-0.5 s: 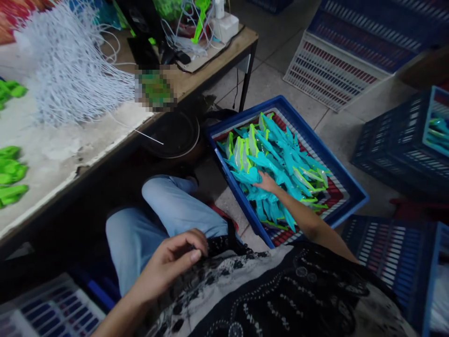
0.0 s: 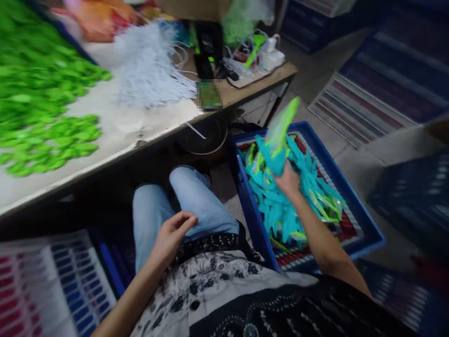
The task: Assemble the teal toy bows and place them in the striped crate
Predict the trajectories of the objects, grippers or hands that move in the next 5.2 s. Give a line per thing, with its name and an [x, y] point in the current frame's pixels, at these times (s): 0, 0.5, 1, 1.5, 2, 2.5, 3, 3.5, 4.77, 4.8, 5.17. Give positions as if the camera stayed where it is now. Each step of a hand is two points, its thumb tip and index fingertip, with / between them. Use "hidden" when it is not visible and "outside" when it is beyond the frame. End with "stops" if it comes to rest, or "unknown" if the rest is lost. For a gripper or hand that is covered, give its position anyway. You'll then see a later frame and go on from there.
teal toy bow with green tips: hidden [209, 158] [163, 202] [158, 199] [155, 203] [157, 199] [159, 199] [152, 202] [151, 202] [149, 201] [151, 195]
teal toy bow with green tips: hidden [213, 176] [169, 234] [172, 236] stops
small green plastic cap: hidden hidden hidden hidden [93, 134] [129, 133] [125, 131] [154, 197] [155, 202] [152, 200] [151, 192]
white bowstring: [196, 130] [196, 130] [196, 130] [187, 130] [175, 131] stops

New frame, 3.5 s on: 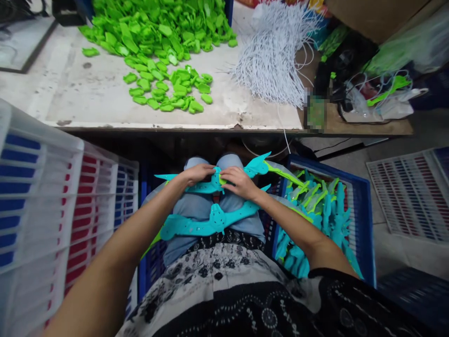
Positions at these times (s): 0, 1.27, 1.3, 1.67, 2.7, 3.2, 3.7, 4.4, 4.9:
teal toy bow with green tips: [216, 181] [215, 179] [214, 178] [216, 173] [221, 173] [220, 177] [221, 174] [220, 170] [219, 175]
small green plastic cap: [222, 179] [216, 181] [216, 178] [216, 170] hidden hidden hidden hidden hidden
small green plastic cap: hidden hidden hidden [203, 96] [225, 113] [221, 166] [224, 178] [221, 175] [219, 173]
left hand: [219, 172]/[221, 173] [219, 177]/[219, 174] [219, 175]/[219, 173] [217, 173]/[214, 159] [223, 173]/[222, 167] [223, 169]/[221, 173] [224, 174]/[221, 174] [217, 176]/[221, 165] [219, 209]/[219, 196]
right hand: [220, 186]/[218, 179] [215, 181]/[211, 166] [214, 175]/[210, 164] [205, 98]/[204, 97] [225, 119]/[224, 111] [221, 167]/[218, 162] [223, 181]/[221, 174] [224, 175]/[219, 165] [203, 108]/[200, 101]

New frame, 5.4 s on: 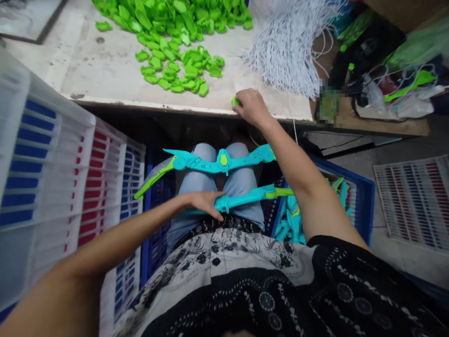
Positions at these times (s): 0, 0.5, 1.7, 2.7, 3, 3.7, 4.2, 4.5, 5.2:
teal toy bow with green tips: [223, 203] [225, 190] [225, 193] [223, 197] [224, 194] [224, 194] [220, 192] [214, 190] [212, 191]
small green plastic cap: [235, 101] [229, 190] hidden hidden hidden hidden hidden hidden hidden
small green plastic cap: hidden hidden hidden [233, 100] [229, 119] [224, 197] [223, 195] [218, 191] hidden
left hand: [223, 220]/[226, 197] [229, 185]/[223, 189] [221, 202]/[229, 192] [225, 193]/[225, 182] [227, 188]/[227, 185] [229, 191]/[228, 187] [227, 189]/[224, 181] [219, 184]/[215, 175] [224, 172]/[227, 161]
right hand: [231, 105]/[233, 103] [229, 196]/[227, 188] [234, 136]/[231, 135] [234, 105]/[230, 97] [229, 127]/[226, 124] [224, 201]/[223, 195] [219, 199]/[222, 181] [281, 152]/[277, 144] [336, 111]/[342, 91]

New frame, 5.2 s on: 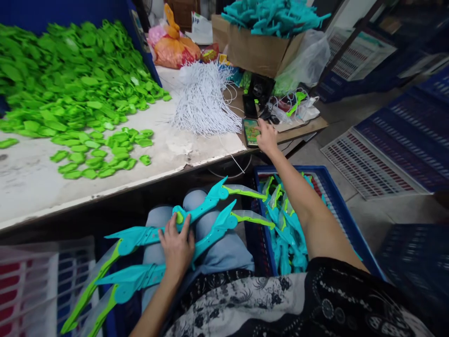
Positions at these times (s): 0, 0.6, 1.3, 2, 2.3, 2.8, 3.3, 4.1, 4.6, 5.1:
teal toy bow with green tips: [184, 256] [178, 258] [182, 257] [182, 257] [183, 255] [184, 256] [184, 274] stops
white bowstring: [234, 157] [235, 161] [254, 180] [245, 180] [245, 182] [203, 280] [251, 259] stops
left hand: [190, 229]/[189, 215] [186, 230]/[183, 215] [251, 243]/[252, 241] [277, 233]/[275, 235] [269, 238]/[265, 245] outside [145, 323]/[146, 321] [220, 227]/[221, 226] [252, 204]/[254, 203] [259, 204]/[260, 208]
right hand: [259, 135]/[256, 121] [236, 162]/[235, 163] [281, 225]/[283, 225] [276, 230]/[275, 232] [272, 234]/[270, 224] [273, 234]/[273, 216] [225, 133]/[222, 135] [263, 206]/[264, 204] [263, 199]/[262, 200] [260, 204]/[259, 200]

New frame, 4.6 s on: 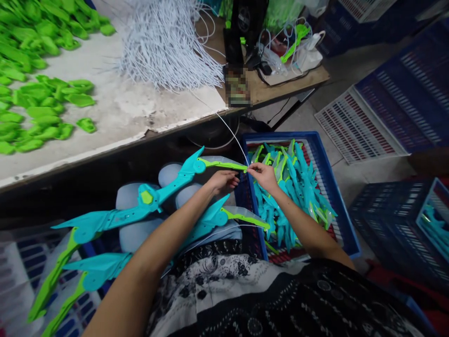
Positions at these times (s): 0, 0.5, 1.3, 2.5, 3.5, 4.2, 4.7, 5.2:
teal toy bow with green tips: [147, 199] [148, 199] [142, 211] [151, 203] hidden [101, 256] [90, 262] [84, 267]
white bowstring: [233, 136] [226, 135] [166, 239] [101, 231] [80, 252] [82, 276] [140, 243] [113, 237]
left hand: [236, 175]/[239, 174] [244, 175]/[245, 179] [58, 278]/[82, 248] outside outside outside outside outside
right hand: [248, 169]/[247, 170] [245, 174]/[244, 171] [205, 179]/[201, 168] [144, 207]/[136, 197] unknown

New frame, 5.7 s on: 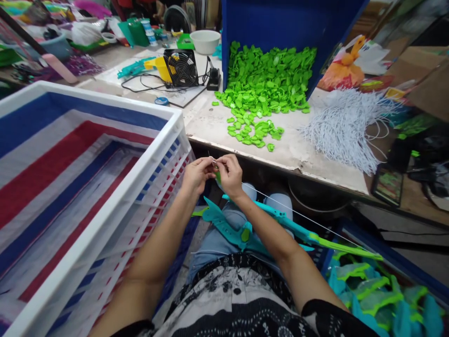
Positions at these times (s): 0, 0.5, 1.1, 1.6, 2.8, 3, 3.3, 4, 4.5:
teal toy bow with green tips: [277, 215] [280, 218] [271, 217] [266, 220] [271, 218] stops
teal toy bow with green tips: [245, 236] [245, 236] [245, 236] [245, 236] [248, 240] [260, 256] [263, 257] [264, 260] [263, 261]
white bowstring: hidden hidden hidden hidden [231, 270] [214, 260] [224, 252] [220, 248] [219, 244]
white bowstring: [298, 213] [299, 217] [296, 219] [294, 233] [283, 205] stops
left hand: [215, 160]/[214, 161] [218, 163]/[216, 165] [218, 167]/[219, 165] [221, 172]/[222, 171] [187, 227]/[185, 231] [185, 208]/[185, 208] [191, 193]/[192, 193] [191, 190]/[195, 189] [193, 189]/[194, 187]
right hand: [219, 163]/[215, 166] [217, 160]/[213, 160] [217, 163]/[216, 166] [225, 166]/[223, 170] [202, 215]/[197, 204] [212, 212]/[208, 199] stops

